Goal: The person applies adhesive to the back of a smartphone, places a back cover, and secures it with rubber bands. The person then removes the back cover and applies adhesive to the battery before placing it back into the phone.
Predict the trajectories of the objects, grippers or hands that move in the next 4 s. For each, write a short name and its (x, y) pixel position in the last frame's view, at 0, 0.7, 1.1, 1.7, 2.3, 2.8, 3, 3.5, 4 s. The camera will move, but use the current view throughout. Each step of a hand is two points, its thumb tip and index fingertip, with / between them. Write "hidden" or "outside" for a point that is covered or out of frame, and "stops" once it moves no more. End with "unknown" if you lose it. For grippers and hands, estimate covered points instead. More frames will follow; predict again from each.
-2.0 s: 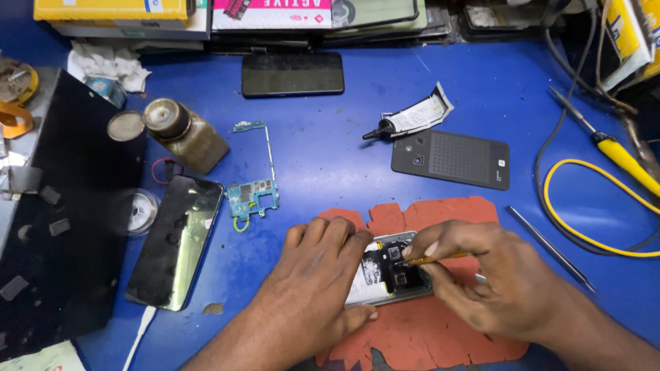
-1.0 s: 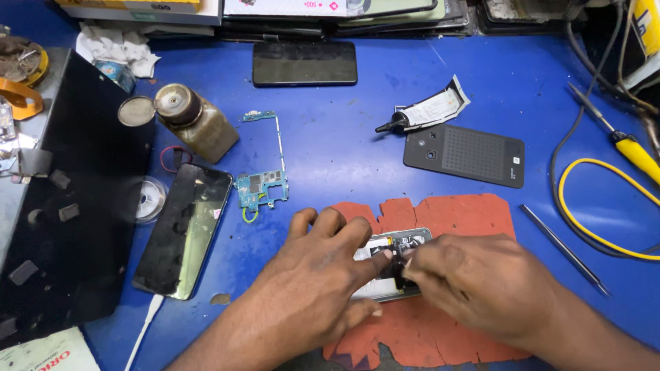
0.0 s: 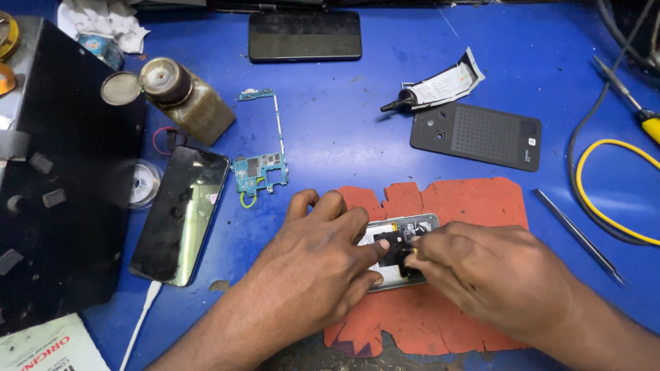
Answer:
yellow precision screwdriver: (411, 248) (575, 177) (577, 198) stops
opened smartphone with exposed battery: (379, 258) (404, 270) (397, 269) (424, 230) (418, 281) stops
phone back cover, black inside and light blue outside: (475, 136) (475, 136) (475, 136) (475, 136) (476, 139) (461, 164) (471, 159) (407, 201) (447, 157)
left hand: (374, 284)/(379, 254) (401, 318)/(395, 220) (387, 288)/(370, 242) (387, 248)/(376, 209) (302, 206)/(290, 173) (319, 210)/(329, 199) (320, 204)/(336, 213) (336, 212)/(357, 185) (313, 198)/(331, 186)
right hand: (417, 269)/(424, 246) (568, 189)/(570, 173) (579, 160)/(592, 136) (453, 305)/(457, 236) (501, 186)/(515, 119) (528, 173)/(506, 145) (549, 181)/(524, 138) (487, 232)/(454, 186) (514, 207)/(494, 154)

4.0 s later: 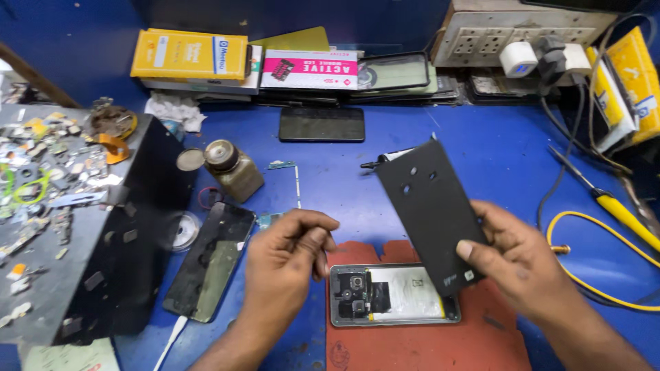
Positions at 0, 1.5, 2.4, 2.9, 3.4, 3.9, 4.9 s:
phone back cover, black inside and light blue outside: (433, 217) (382, 289) (386, 294) (381, 291) stops
left hand: (323, 230)/(336, 224) (318, 246)/(324, 249) (328, 249)/(333, 252) (323, 250)/(328, 252) stops
right hand: (465, 247)/(451, 210) (412, 312)/(383, 265) (419, 320)/(389, 272) (414, 318)/(386, 272) (410, 320)/(381, 270) (413, 315)/(385, 266) (407, 317)/(381, 271)

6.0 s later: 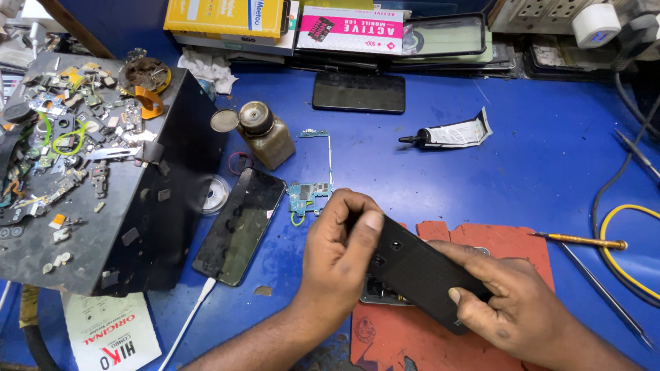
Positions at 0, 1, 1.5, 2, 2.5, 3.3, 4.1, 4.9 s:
phone back cover, black inside and light blue outside: (426, 273) (427, 272) (430, 275) (426, 275) (426, 273) (433, 255) stops
left hand: (371, 220)/(377, 219) (363, 222)/(380, 214) (371, 223)/(385, 217) (370, 222)/(386, 217) (365, 229)/(389, 215) (374, 211)/(378, 215) (371, 211)/(377, 216) (376, 207)/(376, 213)
right hand: (459, 300)/(430, 250) (462, 299)/(433, 249) (462, 301)/(434, 248) (463, 303)/(431, 250) (463, 301)/(432, 249) (465, 283)/(447, 233) stops

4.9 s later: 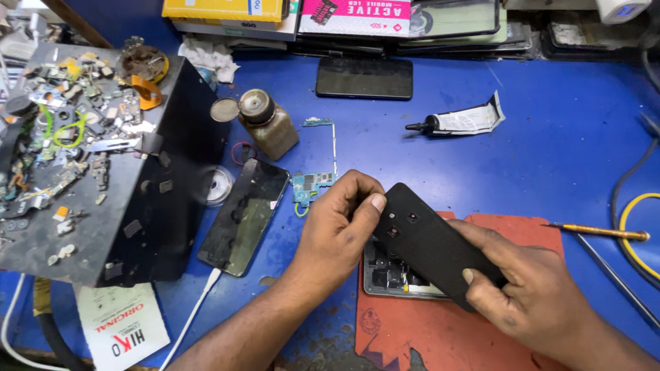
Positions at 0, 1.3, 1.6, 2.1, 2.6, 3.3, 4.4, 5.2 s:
phone back cover, black inside and light blue outside: (436, 246) (442, 244) (447, 246) (443, 250) (447, 243) (465, 248) (441, 262) (431, 255)
left hand: (380, 200)/(380, 206) (375, 201)/(386, 202) (387, 203)/(388, 206) (375, 208)/(384, 208) (347, 193)/(357, 202) (419, 225)/(423, 179) (395, 236)/(403, 222) (386, 232)/(396, 218)
right hand: (469, 278)/(454, 225) (471, 272)/(457, 221) (473, 278)/(455, 222) (474, 279)/(451, 221) (488, 272)/(469, 220) (495, 275)/(484, 232) (468, 278)/(455, 243) (459, 270)/(444, 237)

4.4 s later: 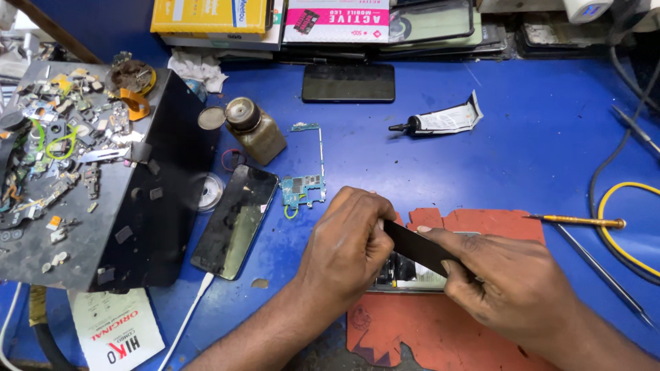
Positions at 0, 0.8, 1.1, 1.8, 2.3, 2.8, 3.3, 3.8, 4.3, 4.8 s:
phone back cover, black inside and light blue outside: (423, 250) (415, 245) (418, 243) (421, 241) (420, 241) (411, 241) (415, 239) (440, 215) (563, 136) (496, 148)
left hand: (378, 228)/(385, 215) (371, 225)/(379, 211) (382, 221)/(385, 212) (380, 221)/(391, 211) (382, 220)/(389, 209) (370, 223)/(381, 210) (359, 220)/(386, 197) (306, 187)/(331, 157) (394, 308)/(403, 229) (409, 304)/(403, 237)
right hand: (449, 265)/(436, 233) (442, 259)/(426, 228) (448, 258)/(433, 225) (455, 257)/(438, 224) (454, 257)/(437, 227) (445, 257)/(430, 224) (449, 258)/(433, 224) (483, 236)/(475, 200) (576, 185)/(582, 116) (525, 180)/(526, 140)

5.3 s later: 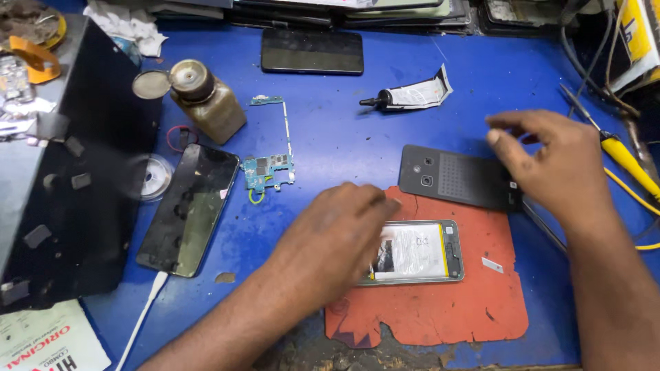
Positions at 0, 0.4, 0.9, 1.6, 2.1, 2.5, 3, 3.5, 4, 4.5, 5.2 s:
black and white adhesive tube: (415, 96) (406, 97) (414, 202) (413, 201) (404, 197) (397, 201) (407, 191) (401, 196) (358, 221) (357, 217) (398, 216)
left hand: (377, 243)/(391, 202) (299, 184)/(313, 167) (393, 240)/(381, 167) (384, 221)/(401, 177) (392, 225)/(379, 182) (353, 227)/(378, 186) (360, 207)/(344, 199) (272, 131)/(269, 146) (282, 143)/(276, 159) (291, 147)/(283, 163) (306, 158)/(295, 169)
right hand: (493, 139)/(493, 121) (428, 83)/(439, 47) (422, 166)/(419, 124) (426, 187)/(413, 158) (414, 176)/(419, 128) (404, 204)/(384, 148) (399, 200)/(394, 165) (380, 208)/(377, 183) (349, 227)/(333, 205) (343, 223)/(338, 204) (416, 224)/(383, 203)

